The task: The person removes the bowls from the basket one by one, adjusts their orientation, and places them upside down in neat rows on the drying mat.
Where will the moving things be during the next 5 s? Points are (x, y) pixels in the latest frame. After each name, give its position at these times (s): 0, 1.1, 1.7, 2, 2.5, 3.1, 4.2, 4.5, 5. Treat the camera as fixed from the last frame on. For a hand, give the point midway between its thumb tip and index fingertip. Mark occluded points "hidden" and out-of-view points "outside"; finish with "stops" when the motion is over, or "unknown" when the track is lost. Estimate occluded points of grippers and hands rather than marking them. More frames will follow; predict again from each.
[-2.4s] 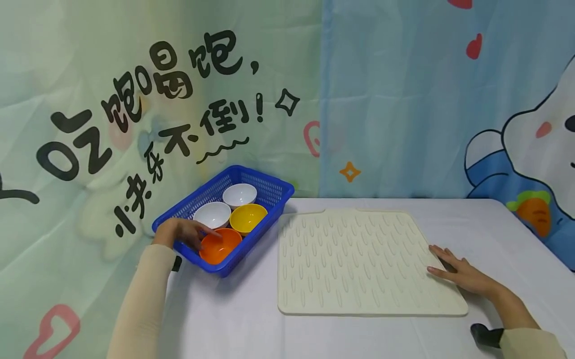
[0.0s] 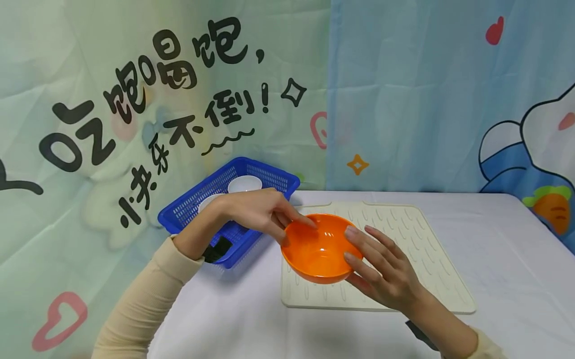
orange bowl: (322, 248) (349, 210) (350, 184) (339, 207) (334, 246) (336, 249) (326, 216) (325, 201) (327, 206)
left hand: (319, 231) (328, 204) (328, 200) (331, 209) (338, 234) (343, 241) (337, 211) (338, 199) (338, 203)
right hand: (356, 256) (386, 211) (385, 187) (375, 195) (365, 216) (362, 220) (348, 211) (348, 197) (346, 202)

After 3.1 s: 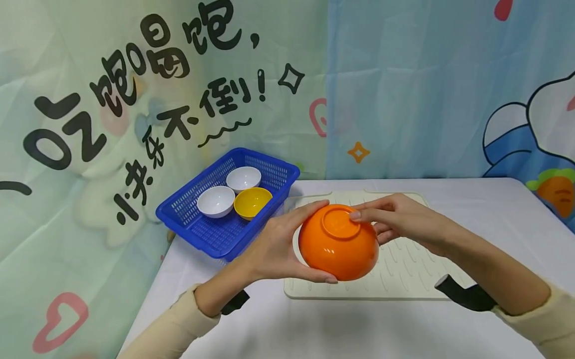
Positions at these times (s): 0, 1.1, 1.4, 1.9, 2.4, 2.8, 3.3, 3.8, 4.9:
orange bowl: (339, 242) (328, 208) (326, 192) (328, 197) (324, 213) stops
left hand: (346, 234) (339, 202) (339, 190) (339, 193) (336, 206) (336, 209) (336, 208) (342, 209) (231, 197)
right hand: (365, 211) (351, 202) (349, 187) (348, 192) (344, 205) stops

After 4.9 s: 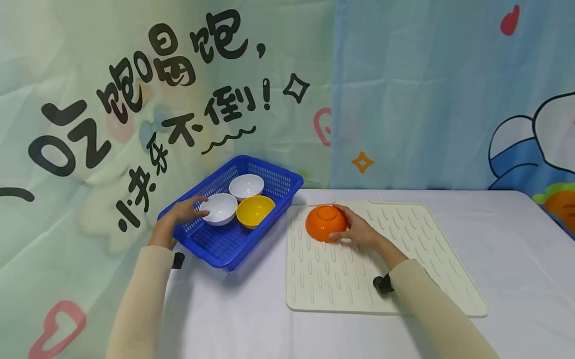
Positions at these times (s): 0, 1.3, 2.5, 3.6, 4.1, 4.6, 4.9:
white bowl: (218, 209) (219, 209) (252, 187) (341, 250) (345, 256) (353, 243) (356, 228)
left hand: (233, 204) (235, 209) (264, 188) (334, 237) (337, 241) (337, 221) (335, 210)
right hand: (348, 216) (348, 218) (355, 204) (382, 258) (388, 265) (393, 249) (392, 220)

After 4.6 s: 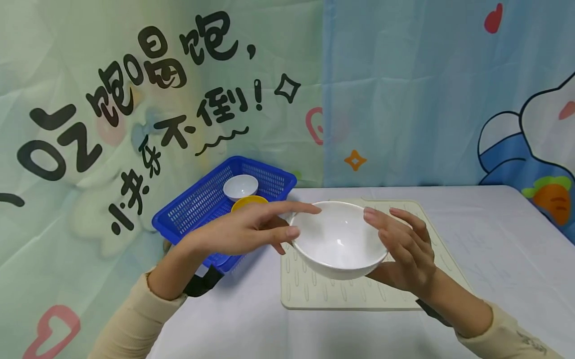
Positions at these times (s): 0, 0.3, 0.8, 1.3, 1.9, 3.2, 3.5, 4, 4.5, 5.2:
white bowl: (339, 239) (343, 225) (343, 193) (335, 212) (336, 247) (336, 249) (325, 239) (330, 232) (352, 201) (379, 200)
left hand: (325, 219) (323, 208) (317, 196) (330, 219) (340, 240) (344, 245) (335, 235) (340, 227) (364, 198) (388, 195)
right hand: (377, 245) (378, 217) (378, 191) (368, 200) (361, 219) (357, 216) (353, 217) (356, 220) (376, 194) (396, 191)

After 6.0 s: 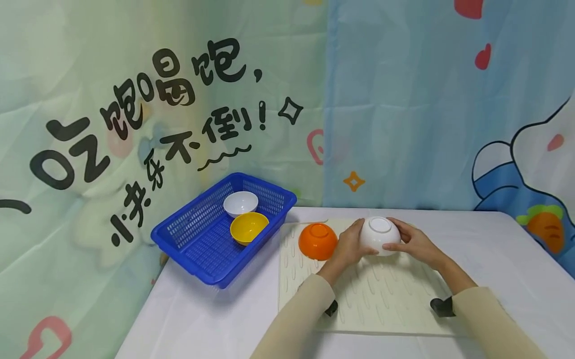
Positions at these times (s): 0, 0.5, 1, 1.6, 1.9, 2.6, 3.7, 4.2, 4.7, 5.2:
left hand: (384, 230) (382, 232) (382, 233) (382, 234) (383, 236) (296, 195) (257, 202) (263, 222) stops

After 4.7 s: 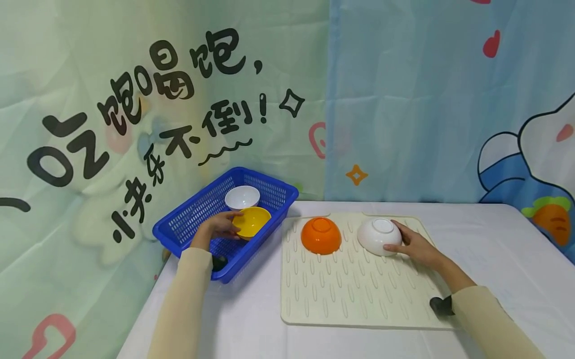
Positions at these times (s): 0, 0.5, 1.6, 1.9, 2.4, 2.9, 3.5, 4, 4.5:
yellow bowl: (252, 222) (251, 223) (268, 199) (292, 214) (314, 253) (314, 261) (317, 255) (330, 239) (333, 206)
left hand: (264, 220) (263, 219) (277, 194) (296, 203) (317, 228) (319, 233) (320, 220) (315, 214) (311, 206)

